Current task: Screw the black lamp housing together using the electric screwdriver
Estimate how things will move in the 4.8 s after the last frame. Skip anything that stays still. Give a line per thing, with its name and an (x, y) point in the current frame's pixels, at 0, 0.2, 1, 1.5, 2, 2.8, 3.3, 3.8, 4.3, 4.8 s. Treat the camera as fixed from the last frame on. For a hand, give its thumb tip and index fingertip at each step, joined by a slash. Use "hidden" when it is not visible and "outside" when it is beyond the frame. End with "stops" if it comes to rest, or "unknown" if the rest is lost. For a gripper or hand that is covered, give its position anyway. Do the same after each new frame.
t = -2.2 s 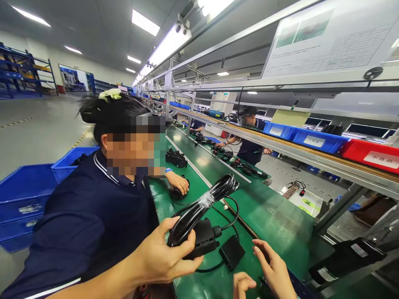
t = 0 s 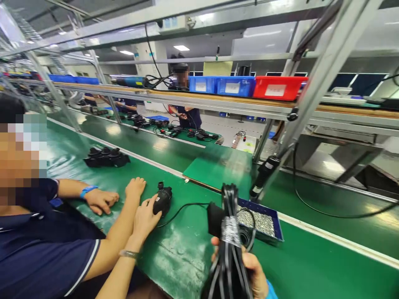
black lamp housing: (162, 201) (169, 214) (249, 248) (249, 240) (256, 241) (256, 241) (256, 241) (257, 242) (253, 244) (253, 244)
coiled black cable with power adapter: (229, 237) (257, 249) outside stops
left hand: (158, 210)/(156, 196) (167, 218)/(164, 205) (254, 241)/(250, 232) (243, 205)/(239, 212) (247, 217)/(243, 216) (239, 207)/(241, 205) (247, 242)/(251, 245) (249, 240)/(248, 238) (246, 226)/(244, 220) (240, 214)/(237, 214)

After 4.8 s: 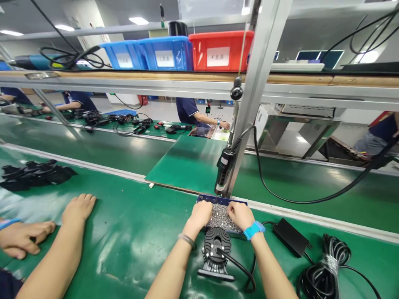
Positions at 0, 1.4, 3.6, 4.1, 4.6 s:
black lamp housing: (216, 252) (225, 252) (223, 254) (224, 255) (227, 255)
black electric screwdriver: (224, 170) (224, 170) (237, 237) (222, 234) (210, 231)
left hand: (213, 212)/(211, 212) (215, 209)/(217, 209) (233, 294)/(227, 241) (233, 295)/(228, 241) (240, 289)/(230, 240)
right hand: (226, 210)/(228, 213) (237, 259)/(231, 230) (242, 230)/(234, 220) unknown

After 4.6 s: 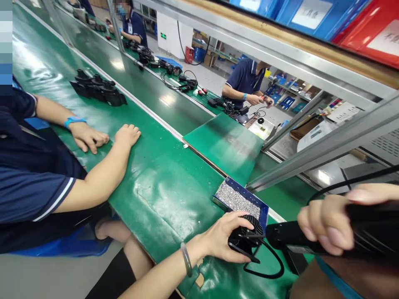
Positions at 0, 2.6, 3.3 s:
black lamp housing: (246, 238) (246, 229) (247, 232)
black electric screwdriver: (340, 233) outside (384, 242)
left hand: (250, 267)/(253, 229) (246, 242)/(268, 222) (255, 249)/(259, 223)

